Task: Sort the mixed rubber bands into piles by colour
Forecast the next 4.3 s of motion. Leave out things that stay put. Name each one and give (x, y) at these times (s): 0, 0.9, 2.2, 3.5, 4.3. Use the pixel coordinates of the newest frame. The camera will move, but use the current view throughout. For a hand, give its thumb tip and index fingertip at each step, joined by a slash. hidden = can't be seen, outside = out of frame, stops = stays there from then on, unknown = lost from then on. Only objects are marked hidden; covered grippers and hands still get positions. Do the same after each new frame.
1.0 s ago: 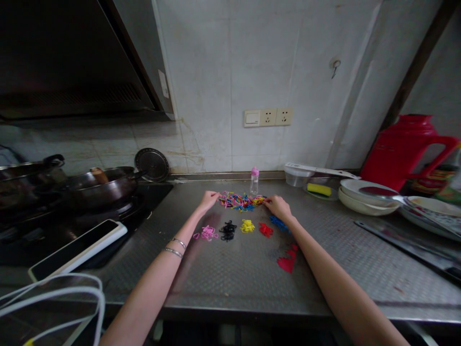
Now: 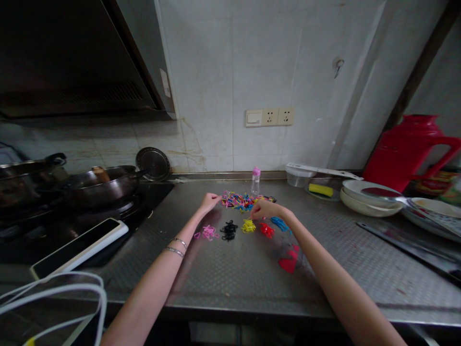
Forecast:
right hand: (254, 218)/(251, 221) (257, 209)/(254, 212) (261, 206)/(258, 207) (265, 200)/(265, 202) (277, 205)/(278, 210)

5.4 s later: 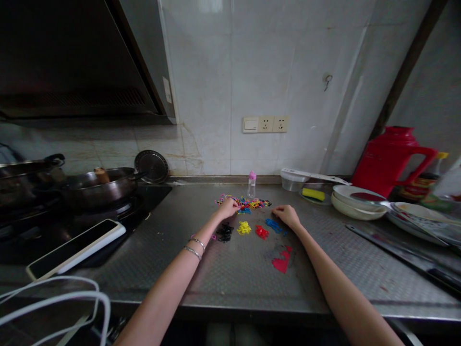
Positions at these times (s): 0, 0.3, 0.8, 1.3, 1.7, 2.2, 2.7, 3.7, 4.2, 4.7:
blue rubber band: hidden hidden (240, 208) (253, 210) (277, 219) hidden hidden hidden hidden hidden
blue rubber band: hidden hidden hidden hidden hidden hidden hidden (250, 213) (253, 212) (268, 217)
left hand: (240, 209)/(241, 210) (240, 210)/(242, 211) (238, 208)/(240, 210) (254, 211)/(253, 217) (274, 218)/(278, 220) (236, 204)/(243, 201) (212, 202)/(213, 196) (208, 200)/(211, 195) (210, 201)/(213, 198) (212, 203)/(216, 199)
right hand: (274, 210)/(273, 213) (274, 210)/(273, 213) (274, 210)/(273, 213) (274, 210)/(273, 213) (274, 210)/(273, 212) (274, 210)/(273, 213) (274, 211)/(273, 213) (251, 214)/(252, 213) (255, 212)/(254, 213) (274, 215)/(273, 216)

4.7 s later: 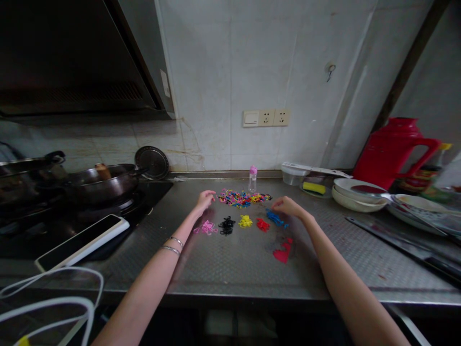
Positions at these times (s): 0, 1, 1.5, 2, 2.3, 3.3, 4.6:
blue rubber band: hidden hidden (236, 204) (261, 204) (274, 210) hidden hidden
left hand: (213, 198)/(216, 193) (237, 206)/(237, 207) (234, 203)/(236, 205) (259, 202)/(260, 204) (275, 210)/(272, 206) (207, 191)/(207, 193) (212, 193)/(213, 196)
right hand: (274, 208)/(273, 210) (276, 206)/(272, 207) (276, 206)/(272, 207) (276, 206)/(272, 207) (276, 206)/(272, 207) (263, 202)/(261, 200) (251, 204)/(247, 204)

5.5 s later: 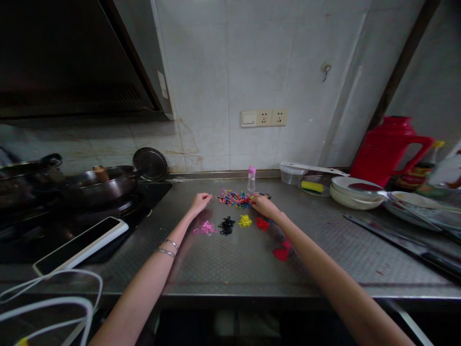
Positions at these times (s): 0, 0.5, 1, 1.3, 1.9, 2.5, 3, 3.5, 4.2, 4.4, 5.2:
blue rubber band: hidden hidden hidden hidden hidden hidden hidden (247, 204) (264, 203) (266, 208) hidden
left hand: (212, 196)/(213, 199) (214, 196)/(215, 201) (231, 204)/(233, 204) (235, 206)/(238, 204) (238, 206)/(240, 206) (230, 204)/(232, 204) (216, 199)/(218, 198) (216, 200)/(218, 199) (217, 201)/(220, 200) (217, 202)/(220, 201) (227, 204)/(230, 204)

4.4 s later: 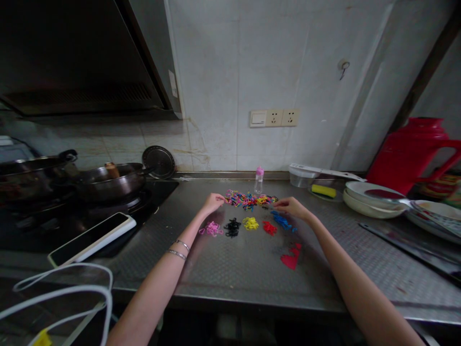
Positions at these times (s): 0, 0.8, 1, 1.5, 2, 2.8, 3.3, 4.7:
black rubber band: hidden hidden hidden hidden (262, 206) (234, 219) hidden hidden
left hand: (223, 202)/(226, 201) (234, 205)/(236, 205) (249, 207)/(251, 205) (262, 207)/(266, 208) (261, 205)/(262, 208) (232, 220)/(234, 220) (224, 201)/(225, 201) (227, 202)/(228, 200)
right hand: (274, 209)/(273, 208) (283, 206)/(280, 208) (283, 206)/(280, 208) (283, 206)/(281, 208) (283, 206)/(281, 208) (283, 206)/(281, 208) (283, 206)/(281, 208) (270, 201)/(268, 196)

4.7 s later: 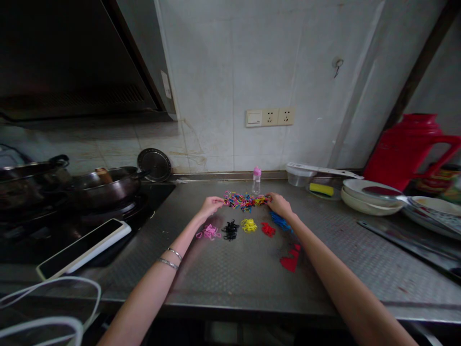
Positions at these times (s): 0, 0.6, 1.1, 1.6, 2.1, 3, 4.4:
red rubber band: hidden (268, 201) (266, 201) (270, 200) (265, 217) hidden hidden
right hand: (268, 201)/(266, 197) (271, 202)/(267, 201) (268, 202)/(268, 202) (271, 199)/(271, 200) (267, 215)/(266, 216) (275, 204)/(276, 211) (278, 205)/(277, 211)

